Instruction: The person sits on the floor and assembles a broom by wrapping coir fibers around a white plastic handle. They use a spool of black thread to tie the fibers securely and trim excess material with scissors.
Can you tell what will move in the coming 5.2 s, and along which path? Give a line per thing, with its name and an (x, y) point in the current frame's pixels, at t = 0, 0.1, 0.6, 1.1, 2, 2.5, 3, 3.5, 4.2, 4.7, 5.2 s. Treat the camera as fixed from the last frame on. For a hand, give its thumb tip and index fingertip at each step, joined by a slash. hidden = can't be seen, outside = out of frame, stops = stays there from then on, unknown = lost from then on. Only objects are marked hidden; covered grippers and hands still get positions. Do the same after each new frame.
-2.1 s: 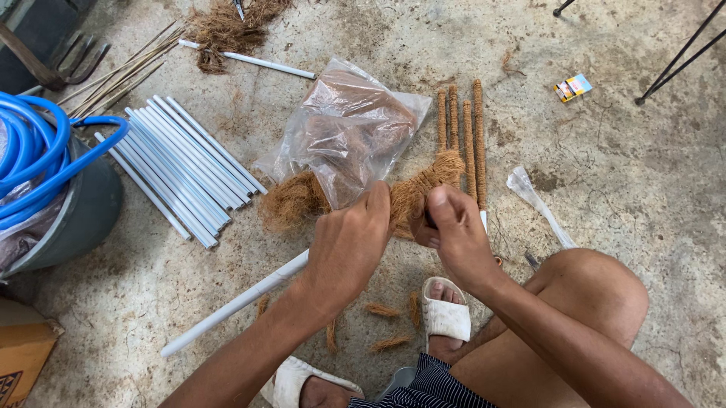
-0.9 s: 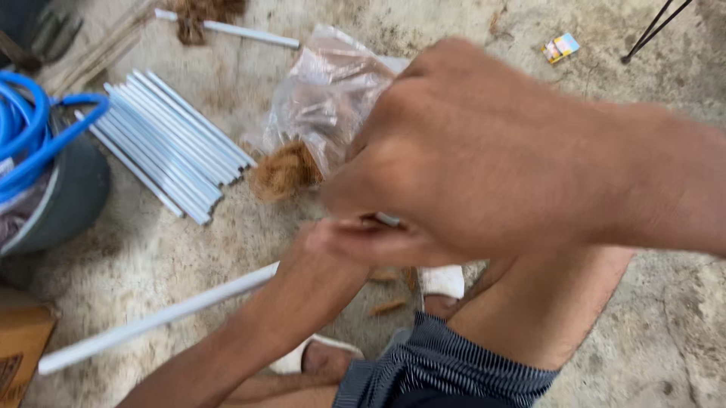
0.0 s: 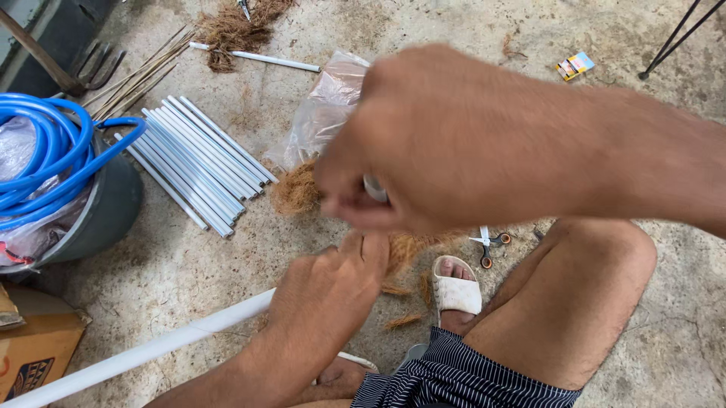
white plastic handle wrapped with coir: (255, 305) (250, 297) (262, 335) (250, 340) (262, 225) (236, 282) (235, 317) (274, 340) (299, 152) (245, 272) (239, 303)
spool of black thread: (375, 188) (377, 182) (383, 150) (389, 147) (388, 207) (383, 219) (375, 241) (375, 191) (387, 168) (388, 187) (388, 210)
left hand: (361, 261)/(354, 255) (357, 271)/(352, 268) (359, 301)/(364, 297) (345, 328)/(362, 303) (312, 198)/(298, 183) (344, 245)/(341, 235) (350, 287)/(342, 287) (384, 343)/(361, 301) (327, 146)/(322, 158) (352, 231)/(347, 240) (385, 270)/(380, 271)
right hand: (346, 214)/(360, 207) (375, 298)/(400, 280) (363, 196)/(394, 197) (357, 199)/(409, 193) (360, 193)/(365, 226) (339, 256)/(376, 250) (332, 271)/(371, 252) (329, 234)/(384, 236) (353, 146)/(353, 170) (362, 209)/(389, 200) (350, 238)/(377, 218)

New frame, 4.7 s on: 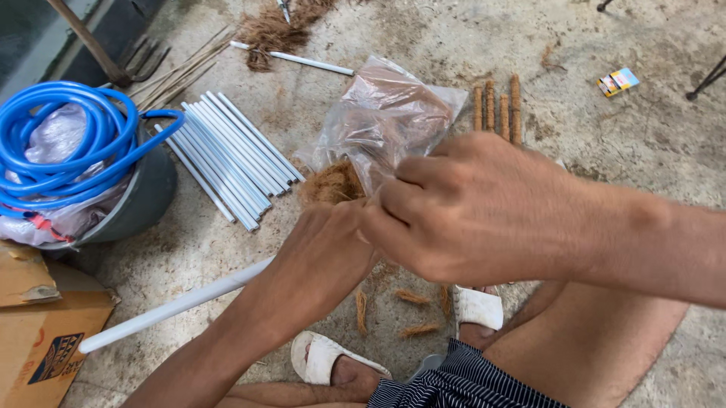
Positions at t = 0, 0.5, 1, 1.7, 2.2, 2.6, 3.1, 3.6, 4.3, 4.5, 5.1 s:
white plastic handle wrapped with coir: (267, 266) (259, 295) (308, 327) (312, 194) (354, 164) (246, 282) (279, 295) (294, 324) (363, 332) (362, 293) (378, 179)
spool of black thread: (411, 190) (411, 212) (411, 241) (393, 94) (408, 146) (422, 191) (441, 254) (450, 259) (429, 220) (429, 201) (453, 151)
left hand: (372, 233)/(366, 242) (404, 274)/(398, 274) (389, 319)/(385, 303) (275, 145)/(316, 180) (375, 172)/(388, 162) (422, 255)/(401, 260) (419, 294)/(405, 300) (413, 313)/(402, 305) (425, 314)/(415, 312) (425, 272)/(408, 268) (408, 162)/(390, 158)
right hand: (385, 210)/(412, 203) (372, 237)/(400, 219) (363, 255)/(396, 251) (342, 102)/(376, 153) (394, 170)/(417, 150) (399, 223)/(439, 191) (394, 293)/(432, 280) (386, 289)/(462, 296) (391, 243)/(409, 252) (399, 205)/(397, 213) (415, 132)/(411, 143)

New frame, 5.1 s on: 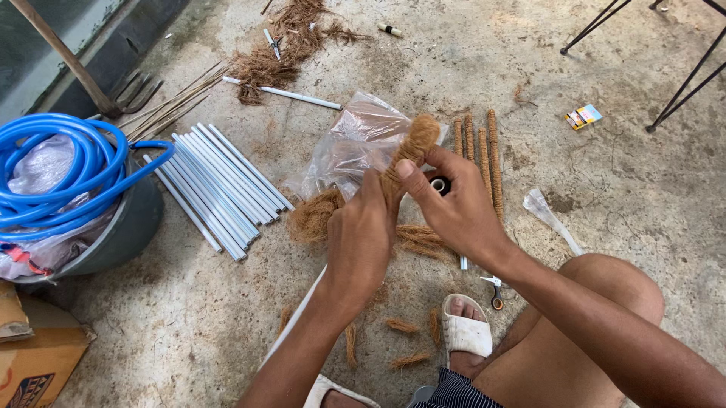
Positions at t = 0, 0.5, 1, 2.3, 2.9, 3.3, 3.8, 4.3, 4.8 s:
white plastic handle wrapped with coir: (369, 210) (392, 226) (395, 243) (392, 205) (369, 220) (294, 305) (293, 351) (422, 373) (352, 247)
spool of black thread: (439, 185) (457, 193) (480, 216) (429, 185) (424, 214) (427, 245) (433, 304) (426, 276) (419, 217)
left hand: (398, 193)/(380, 189) (421, 241)/(395, 196) (416, 251)/(399, 200) (400, 201)/(395, 201) (376, 198)/(385, 213) (405, 287)/(384, 301) (435, 358)/(410, 339) (437, 399)/(413, 352) (350, 205)/(369, 239)
right hand: (404, 167)/(401, 176) (416, 189)/(428, 213) (441, 212)/(439, 202) (399, 177)/(400, 200) (407, 202)/(411, 214) (424, 267)/(441, 253) (407, 310)/(445, 297) (389, 307)/(437, 312) (390, 200)/(401, 225)

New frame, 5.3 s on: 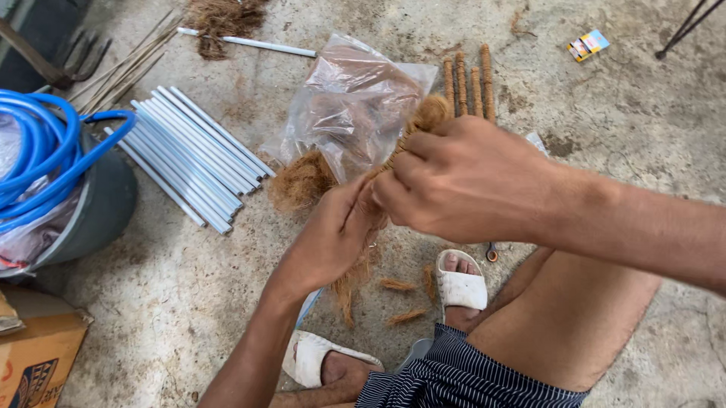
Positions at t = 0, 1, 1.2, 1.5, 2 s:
white plastic handle wrapped with coir: (363, 210) (248, 343) (345, 305) (396, 300) (350, 221)
spool of black thread: (407, 190) (394, 221) (397, 223) (394, 208) (405, 147)
left hand: (382, 189)/(395, 194) (420, 260)/(427, 255) (434, 281)/(419, 272) (425, 313)/(411, 289) (338, 179)/(371, 209)
right hand: (393, 192)/(422, 175) (372, 255)/(400, 251) (375, 259)/(419, 257) (369, 240)/(400, 267) (354, 150)/(388, 168)

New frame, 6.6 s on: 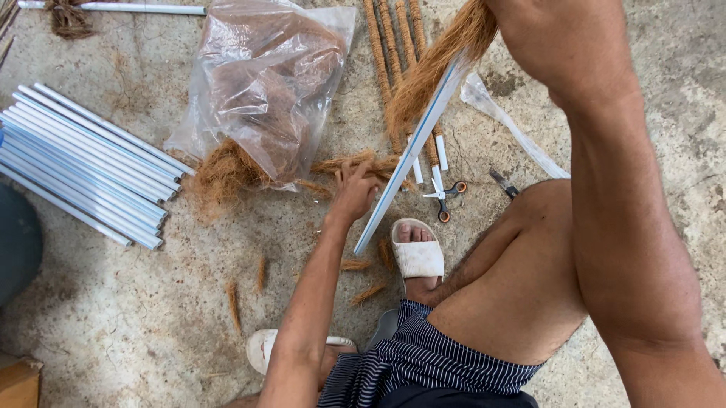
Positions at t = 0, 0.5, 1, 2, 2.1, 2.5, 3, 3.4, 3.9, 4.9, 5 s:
white plastic handle wrapped with coir: hidden (448, 75) (422, 83) (379, 101) (379, 102) (384, 90) (385, 89) (382, 103) (382, 91) (377, 93) (376, 93)
spool of black thread: hidden hidden outside (423, 27) (423, 27) (422, 26) (420, 32) (422, 36) (411, 41) stops
tuft of coir fibers: (357, 165) (364, 164) (323, 151) (355, 157) (356, 152) (364, 132) (361, 132) (354, 163) (373, 140) (376, 103) (375, 102)
left hand: (374, 191)/(379, 190) (371, 176)/(371, 172) (320, 173)/(329, 162) (370, 163)/(369, 147) (372, 156)/(370, 139) (378, 148)/(377, 119) (388, 127)/(363, 109) (354, 170)/(354, 148) (384, 145)/(378, 129) (375, 104)/(360, 69) (375, 105)/(365, 78)

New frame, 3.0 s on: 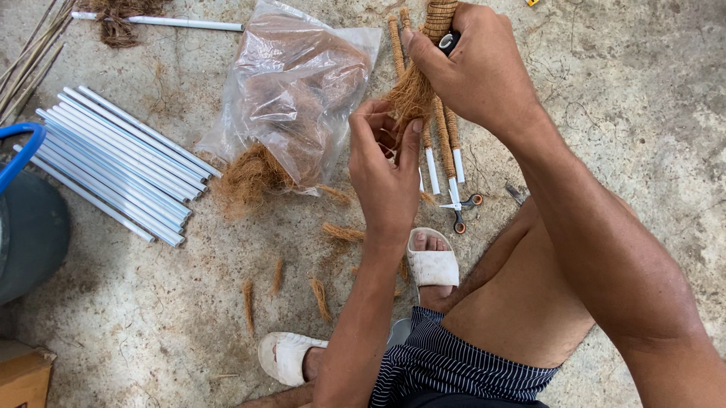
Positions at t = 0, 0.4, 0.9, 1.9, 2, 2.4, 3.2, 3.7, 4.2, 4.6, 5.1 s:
white plastic handle wrapped with coir: (414, 93) (411, 105) (410, 95) (407, 96) (406, 95) (393, 100) (387, 112) (388, 117) (385, 126) stops
spool of black thread: (448, 42) (449, 45) (440, 50) (446, 46) (442, 50) (437, 51) (442, 41) (435, 53) (432, 54) (429, 59) (423, 66)
tuft of coir fibers: (391, 130) (384, 158) (406, 132) (405, 105) (404, 105) hidden hidden hidden hidden hidden hidden
left hand: (418, 125)/(393, 110) (384, 163)/(384, 144) (417, 136)/(410, 123) (406, 104)/(390, 76) (406, 105)/(394, 85) (396, 104)/(404, 97) (378, 147)/(366, 139) (396, 142)/(389, 142) (396, 159)/(381, 132) (394, 161)/(384, 151) (379, 134)/(376, 132)
right hand: (410, 35)/(423, 51) (413, 36)/(427, 51) (408, 45)/(426, 62) (403, 41)/(418, 62) (396, 47)/(416, 65) (383, 97)/(407, 73) (387, 66)/(403, 36) (380, 77)/(398, 52) (378, 81)/(398, 55) (378, 84)/(397, 60) (373, 89)/(392, 66)

